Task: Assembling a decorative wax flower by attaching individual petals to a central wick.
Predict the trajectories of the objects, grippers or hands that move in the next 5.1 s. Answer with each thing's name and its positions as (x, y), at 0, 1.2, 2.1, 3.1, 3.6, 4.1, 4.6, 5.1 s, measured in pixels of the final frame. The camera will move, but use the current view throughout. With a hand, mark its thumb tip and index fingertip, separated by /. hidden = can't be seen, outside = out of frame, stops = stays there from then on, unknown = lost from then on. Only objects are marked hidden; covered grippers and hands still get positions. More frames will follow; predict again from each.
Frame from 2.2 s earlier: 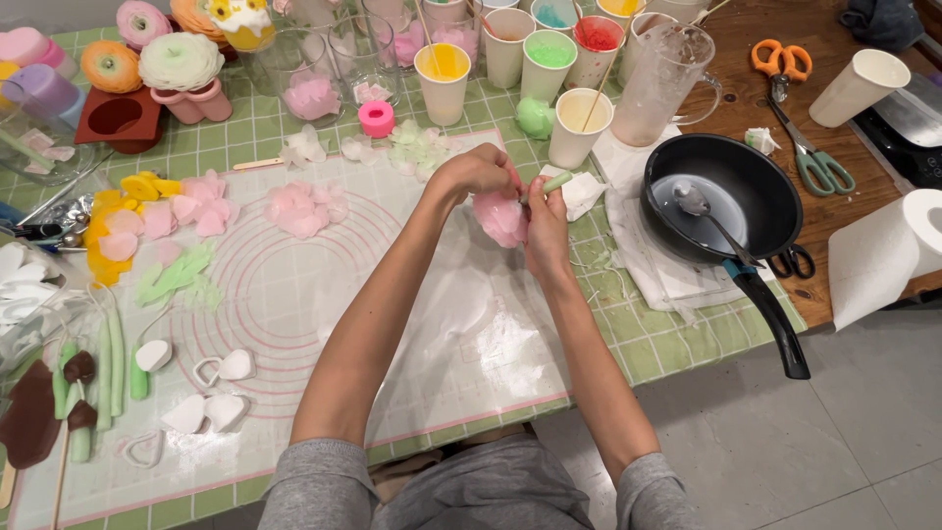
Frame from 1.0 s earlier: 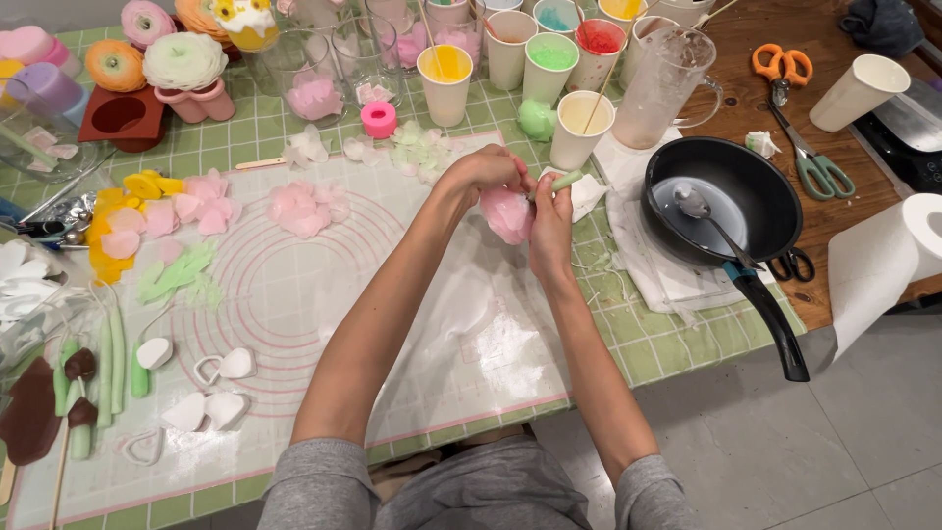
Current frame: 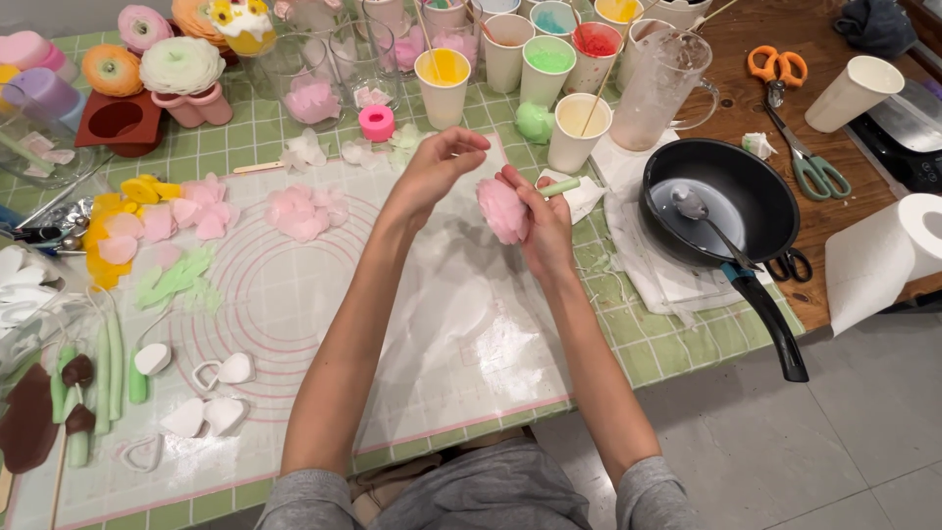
pink wax flower with green stem: (502, 209) (495, 209) (512, 190) (553, 168) (522, 161) (387, 97) (401, 121) (460, 142)
left hand: (480, 156)/(487, 148) (504, 213)/(495, 170) (472, 153)/(476, 154) (543, 241)/(546, 115) (519, 210)/(530, 98) (435, 139)/(359, 33) (433, 145)/(376, 52) (480, 157)/(438, 73)
right hand: (526, 187)/(534, 182) (536, 193)/(532, 192) (562, 154)/(539, 155) (564, 153)/(540, 137) (560, 139)/(507, 129) (553, 159)/(539, 166) (588, 153)/(576, 187) (589, 177)/(576, 142)

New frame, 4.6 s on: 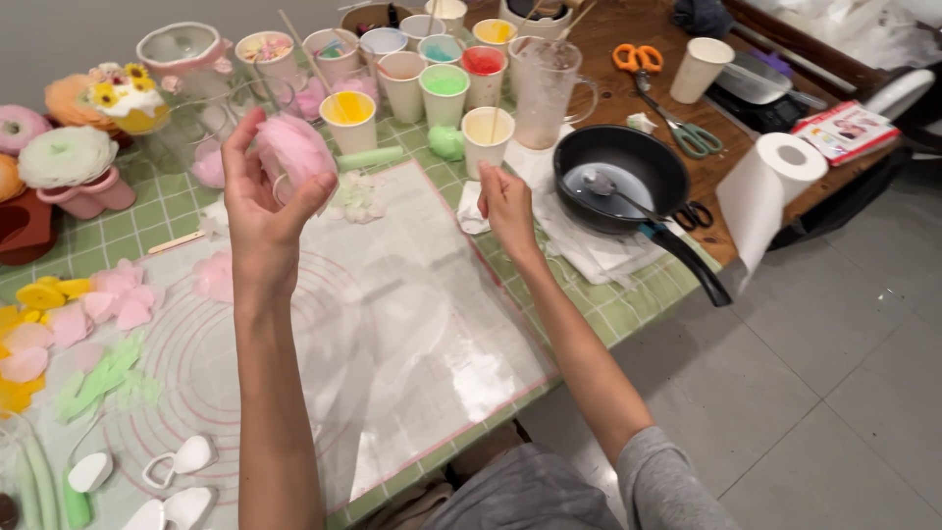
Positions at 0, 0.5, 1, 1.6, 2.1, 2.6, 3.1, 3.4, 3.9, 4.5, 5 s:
pink wax flower with green stem: (296, 162) (355, 172) (402, 104) (436, 45) (465, 37) (450, 15) (432, 25) (436, 38) (470, 40) (529, 35) outside
small glass cup with wooden handle: outside outside outside outside (584, 11) outside (518, 84) (499, 129) (531, 91) stops
black saucepan with metal spoon: (621, 178) (621, 178) (621, 178) (621, 178) (621, 178) (621, 178) (621, 178) (621, 178) (621, 178) (640, 165) outside
left hand: (329, 177)/(260, 106) (374, 179)/(323, 116) (385, 86)/(390, 73) (444, 41)/(432, 41) (473, 30)/(458, 30) (456, 8)/(446, 9) (439, 16)/(423, 13) (444, 28)/(428, 24) (478, 30)/(461, 26) (537, 26)/(522, 23) outside
right hand: (483, 165)/(481, 198) (490, 187)/(471, 158) (696, 56)/(698, 57) (609, 92)/(617, 82) (585, 91)/(587, 99) (628, 21)/(626, 29) (540, 199)/(538, 202) (516, 216)/(521, 220) (540, 214)/(549, 209) (687, 282)/(696, 299) (672, 89)/(678, 104)

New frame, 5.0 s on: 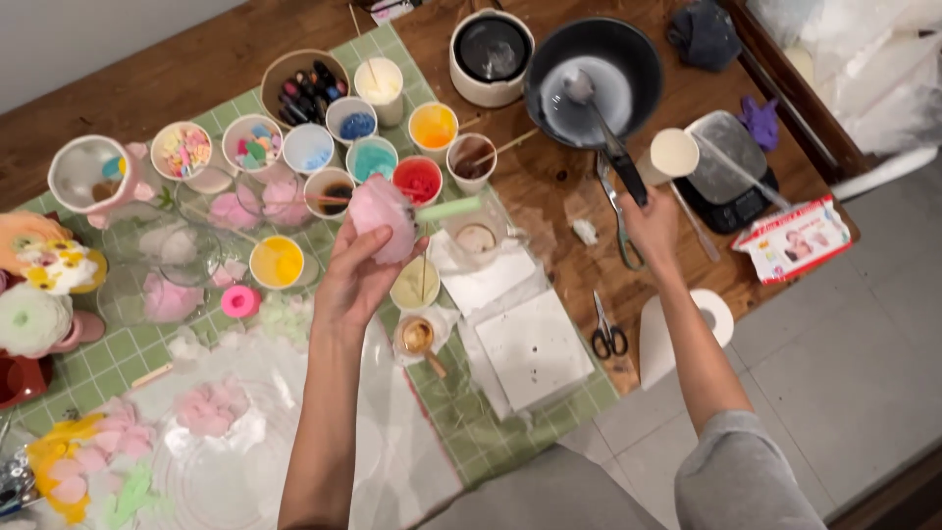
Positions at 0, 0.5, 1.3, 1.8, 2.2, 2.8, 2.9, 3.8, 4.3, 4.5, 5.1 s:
pink wax flower with green stem: (383, 219) (382, 192) (391, 188) (390, 199) (392, 272) (330, 447) (318, 462) (348, 427) (361, 372) (365, 404) (390, 389)
black saucepan with metal spoon: (593, 84) (485, 17) (495, 24) (495, 24) (495, 24) (495, 24) (495, 24) (495, 24) (495, 24) (495, 24) hidden
left hand: (386, 233)/(377, 181) (386, 204)/(375, 153) (394, 195)/(386, 151) (396, 213)/(379, 160) (408, 303)/(372, 222) (304, 519)/(334, 369) outside/(301, 386) (341, 481)/(294, 460) (321, 448)/(298, 426) (321, 459)/(304, 436) (328, 467)/(335, 450)
right hand: (625, 193)/(631, 208) (548, 117)/(559, 127) (542, 113)/(540, 113) (610, 169)/(616, 158) (521, 288)/(514, 270) (490, 319)/(497, 298) (448, 368)/(443, 331) (367, 386)/(326, 381) (375, 369)/(335, 362) (371, 398)/(336, 388) (389, 373)/(371, 377)

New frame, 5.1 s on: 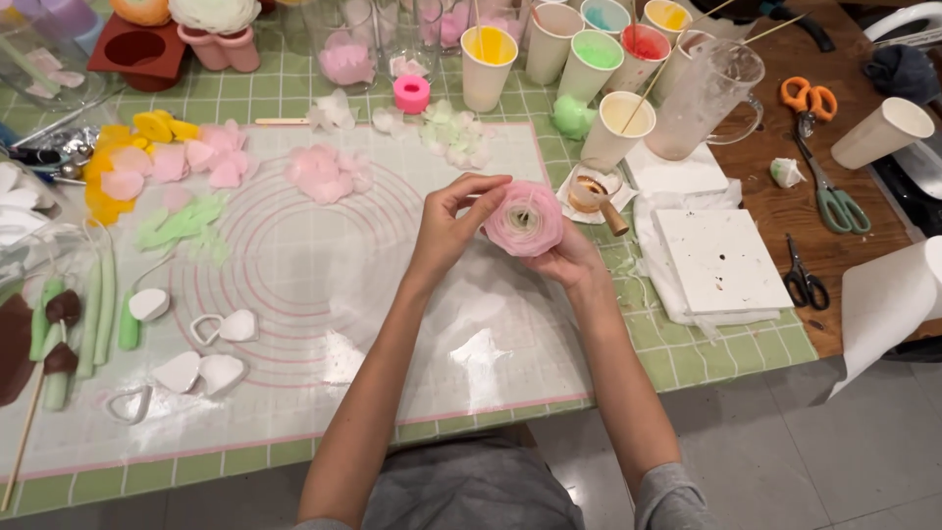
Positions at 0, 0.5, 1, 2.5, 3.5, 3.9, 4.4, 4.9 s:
pink wax flower with green stem: (523, 218) (532, 205) (544, 208) (559, 213) (556, 213) (554, 216) (540, 221) (528, 224)
left hand: (496, 191)/(509, 181) (488, 188)/(504, 177) (497, 189)/(512, 178) (520, 226)/(528, 183) (517, 218)/(528, 185) (520, 229)/(528, 186) (506, 200)/(514, 186) (501, 196)/(510, 187)
right hand: (535, 196)/(512, 197) (542, 193)/(517, 195) (549, 192)/(524, 188) (556, 193)/(528, 191) (557, 194)/(530, 190) (557, 194)/(528, 193) (553, 197)/(524, 199) (540, 203)/(522, 205)

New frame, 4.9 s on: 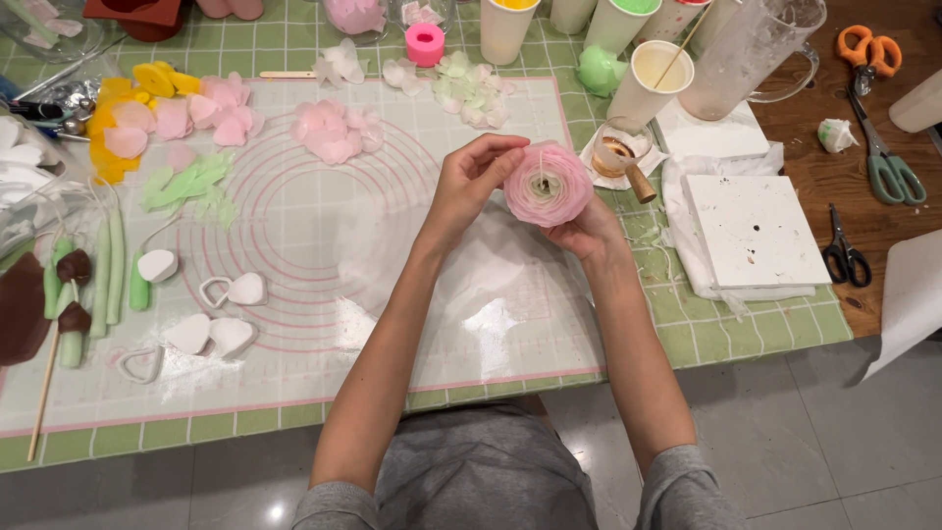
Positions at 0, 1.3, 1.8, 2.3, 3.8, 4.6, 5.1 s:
pink wax flower with green stem: (546, 185) (537, 186) (533, 187) (534, 184) (536, 186) (534, 189) (530, 196)
left hand: (517, 154)/(527, 144) (510, 151)/(520, 145) (508, 168)/(523, 140) (497, 154)/(520, 145) (99, 121)/(104, 113) (112, 115)/(92, 108) (395, 46)/outside
right hand: (560, 162)/(540, 165) (560, 149)/(531, 157) (566, 146)/(550, 147) (570, 144)/(540, 141) (559, 146)/(549, 146) (562, 145)/(546, 152) (559, 152)/(540, 162)

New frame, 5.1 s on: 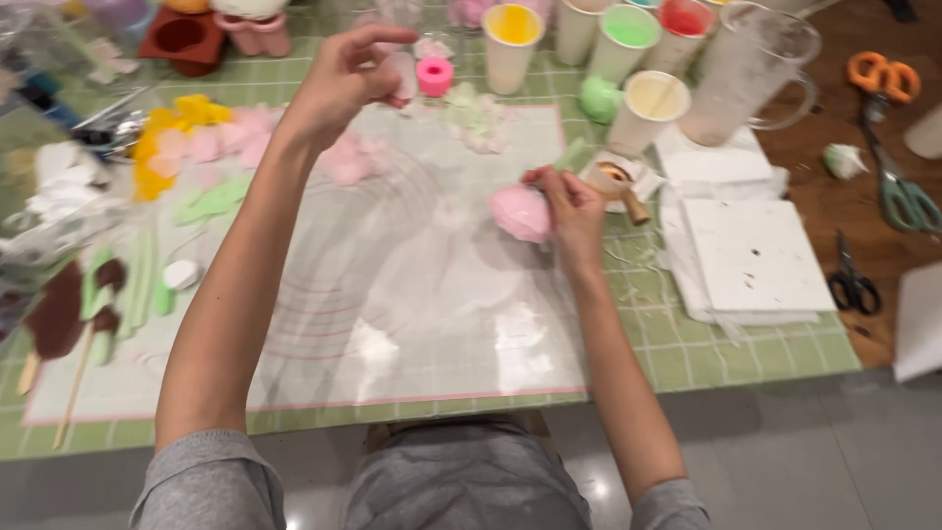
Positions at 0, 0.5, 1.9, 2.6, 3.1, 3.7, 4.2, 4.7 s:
pink wax flower with green stem: (523, 212) (527, 231) (505, 211) (528, 228) (534, 233) stops
thin pink wax petal: (399, 75) (663, 133) (638, 165) (495, 180) (509, 215) stops
left hand: (397, 80)/(413, 39) (648, 133)/(667, 122) (623, 151)/(630, 154) (489, 180)/(493, 166) (499, 216)/(502, 202) (490, 225)/(515, 210) (488, 220)/(517, 205) (499, 214)/(518, 202)
right hand: (548, 172)/(532, 181) (536, 189)/(530, 198) (531, 191)/(524, 183) (557, 177)/(533, 181) stops

